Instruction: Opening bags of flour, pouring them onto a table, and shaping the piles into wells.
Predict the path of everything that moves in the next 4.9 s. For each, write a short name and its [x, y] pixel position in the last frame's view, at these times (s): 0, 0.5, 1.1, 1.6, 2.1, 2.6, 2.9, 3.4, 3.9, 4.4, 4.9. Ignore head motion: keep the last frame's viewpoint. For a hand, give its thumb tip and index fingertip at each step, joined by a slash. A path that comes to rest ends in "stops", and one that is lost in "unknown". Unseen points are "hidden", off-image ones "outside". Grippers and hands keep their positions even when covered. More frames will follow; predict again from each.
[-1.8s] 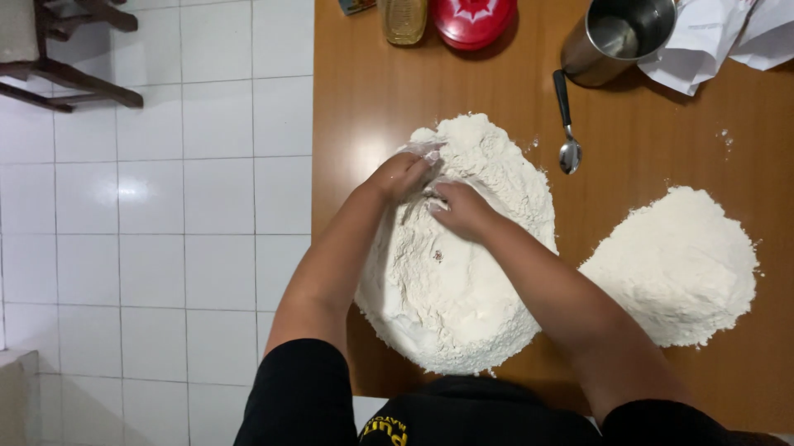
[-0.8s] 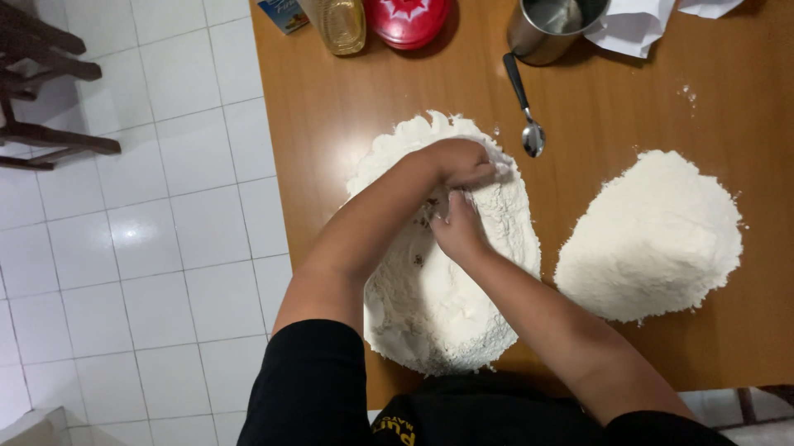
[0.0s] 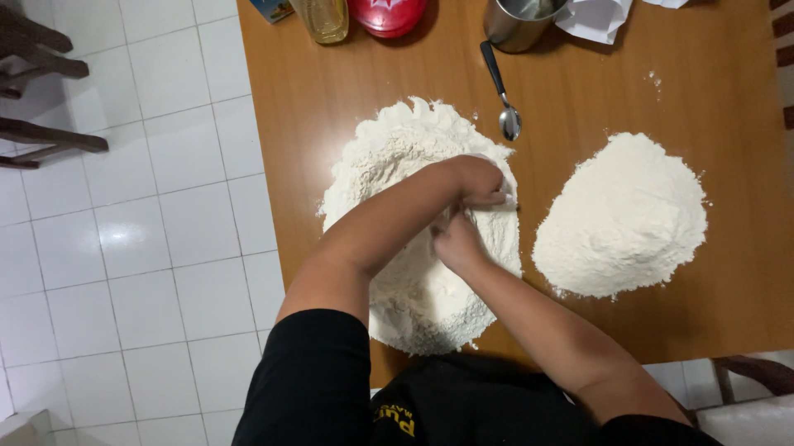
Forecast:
left hand: [505, 199]/[488, 198] [522, 194]/[506, 201] [502, 238]/[497, 242] [494, 275]/[487, 276] [512, 257]/[502, 248] [485, 210]/[486, 210] [486, 221]/[485, 217] [463, 311]/[457, 315] [441, 313]/[427, 314] [428, 315]/[420, 312] [428, 274]/[418, 267]
right hand: [430, 228]/[441, 222] [484, 248]/[480, 238] [501, 242]/[495, 213] [494, 272]/[499, 244] [492, 242]/[494, 216] [494, 193]/[493, 165] [497, 206]/[489, 180] [493, 306]/[497, 272] [451, 316]/[446, 300] [451, 314]/[451, 302] [437, 281]/[434, 266]

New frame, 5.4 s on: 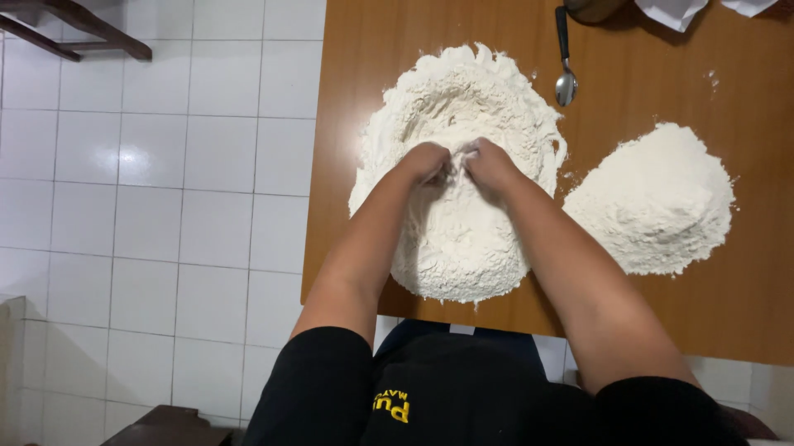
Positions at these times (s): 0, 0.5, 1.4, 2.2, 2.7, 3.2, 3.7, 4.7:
left hand: [455, 165]/[449, 171] [462, 187]/[448, 187] [440, 147]/[446, 138] [440, 141]/[440, 129] [438, 235]/[428, 183] [418, 220]/[416, 188] [437, 214]/[433, 178] [471, 152]/[465, 146]
right hand: [463, 168]/[461, 160] [467, 204]/[466, 201] [469, 156]/[470, 139] [476, 144]/[474, 130] [476, 209]/[480, 218] [494, 209]/[496, 216] [474, 222]/[477, 207] [491, 212]/[496, 180]

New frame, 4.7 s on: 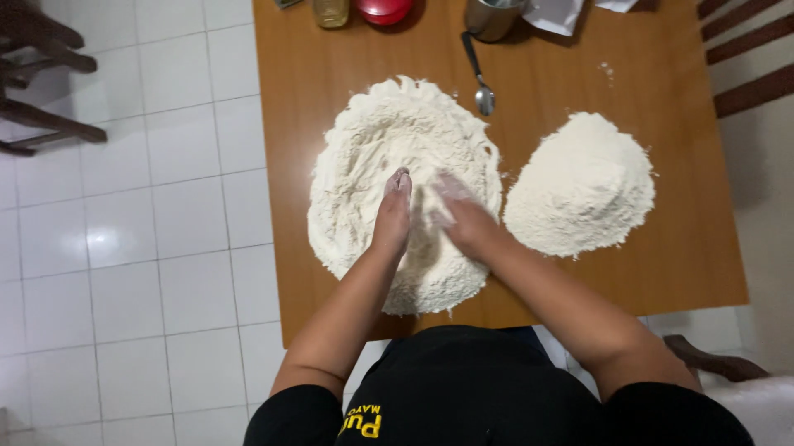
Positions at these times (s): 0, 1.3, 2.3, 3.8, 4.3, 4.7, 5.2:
smaller pile of white flour: [581, 186] [581, 183] [592, 170] [588, 157] [597, 150] [585, 157] [580, 159]
left hand: [405, 175]/[402, 169] [580, 187]/[539, 176] [558, 126]/[543, 143] [562, 104]/[556, 93] [559, 155]/[559, 173] [546, 173]/[546, 193] [563, 200]/[560, 221]
right hand: [437, 224]/[436, 195] [577, 216]/[563, 176] [591, 179]/[584, 173] [554, 139]/[559, 142] [577, 151]/[565, 144] [561, 173]/[542, 162] [572, 210]/[560, 204]

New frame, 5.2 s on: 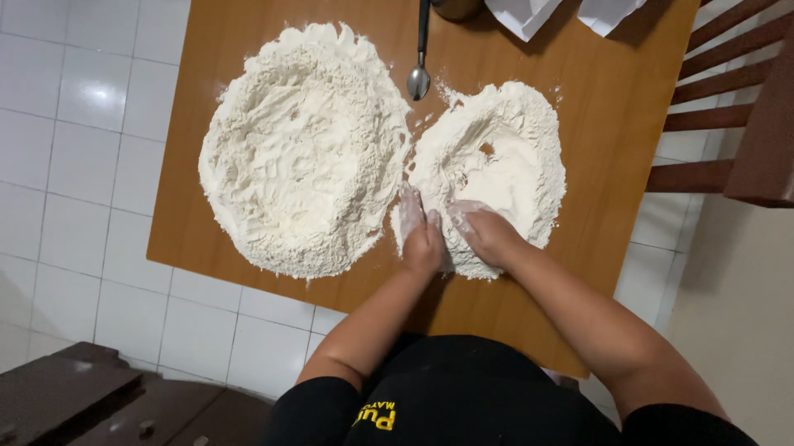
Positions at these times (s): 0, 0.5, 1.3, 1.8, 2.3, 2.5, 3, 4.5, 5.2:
left hand: [441, 215]/[444, 235] [451, 219]/[430, 192] [495, 244]/[482, 252] [540, 199]/[525, 212] [541, 193]/[537, 195] [524, 188]/[517, 187] [549, 153]/[533, 147] [446, 93]/[451, 104] [461, 126]/[462, 144]
right hand: [457, 228]/[455, 218] [464, 250]/[463, 238] [490, 285]/[490, 273] [544, 224]/[545, 213] [551, 187]/[547, 171] [576, 156]/[570, 140] [568, 128]/[545, 119] [507, 75]/[489, 92] [457, 162]/[459, 158]

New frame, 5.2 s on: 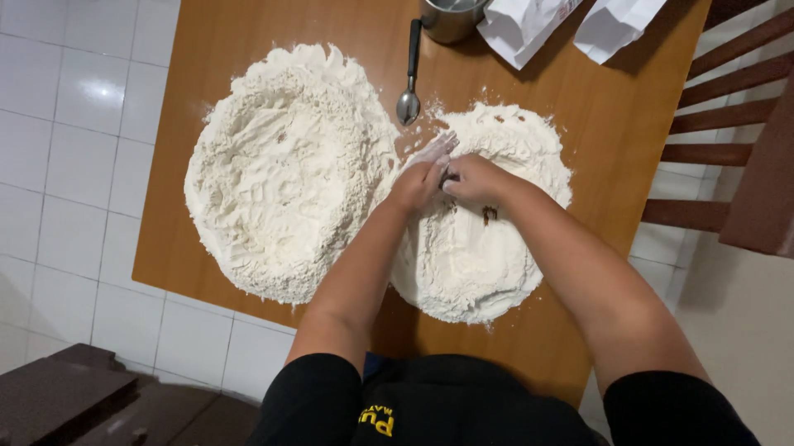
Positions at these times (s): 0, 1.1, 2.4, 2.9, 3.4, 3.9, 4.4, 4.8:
left hand: [448, 157]/[451, 172] [412, 199]/[409, 180] [469, 268]/[460, 256] [472, 298]/[471, 268] [480, 276]/[471, 276] [459, 215]/[464, 224] [441, 200]/[453, 200] [477, 182]/[477, 187]
right hand: [445, 189]/[448, 184] [442, 237]/[444, 237] [460, 302]/[470, 285] [484, 300]/[496, 281] [471, 281]/[493, 266] [454, 237]/[445, 217] [492, 176]/[479, 180] [472, 228]/[451, 225]

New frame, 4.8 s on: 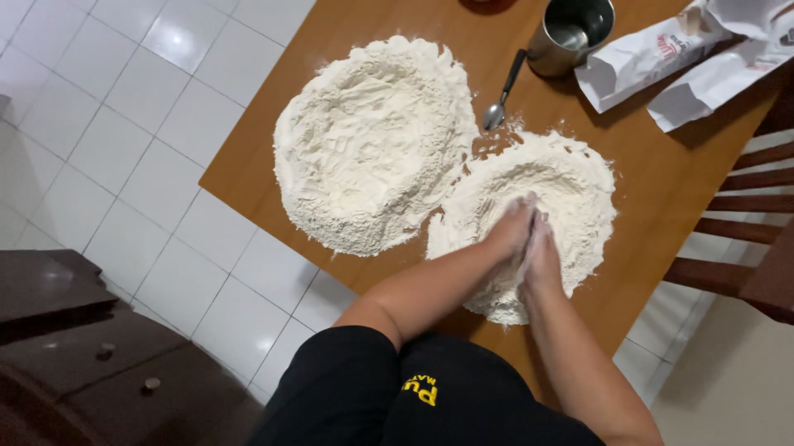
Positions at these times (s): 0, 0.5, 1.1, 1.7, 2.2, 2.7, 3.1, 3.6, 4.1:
left hand: [543, 194]/[534, 204] [561, 243]/[556, 241] [395, 107]/[398, 106] [371, 105]/[398, 117] [347, 115]/[362, 118] [368, 126]/[400, 124] [337, 129]/[380, 121] [317, 156]/[338, 123] [265, 94]/[266, 101]
right hand: [540, 221]/[517, 219] [569, 233]/[550, 222] [510, 256]/[514, 262] [393, 139]/[366, 126] [319, 111]/[326, 101] [341, 151]/[356, 137] [381, 163]/[409, 140] [375, 178]/[390, 167] [440, 93]/[452, 91]

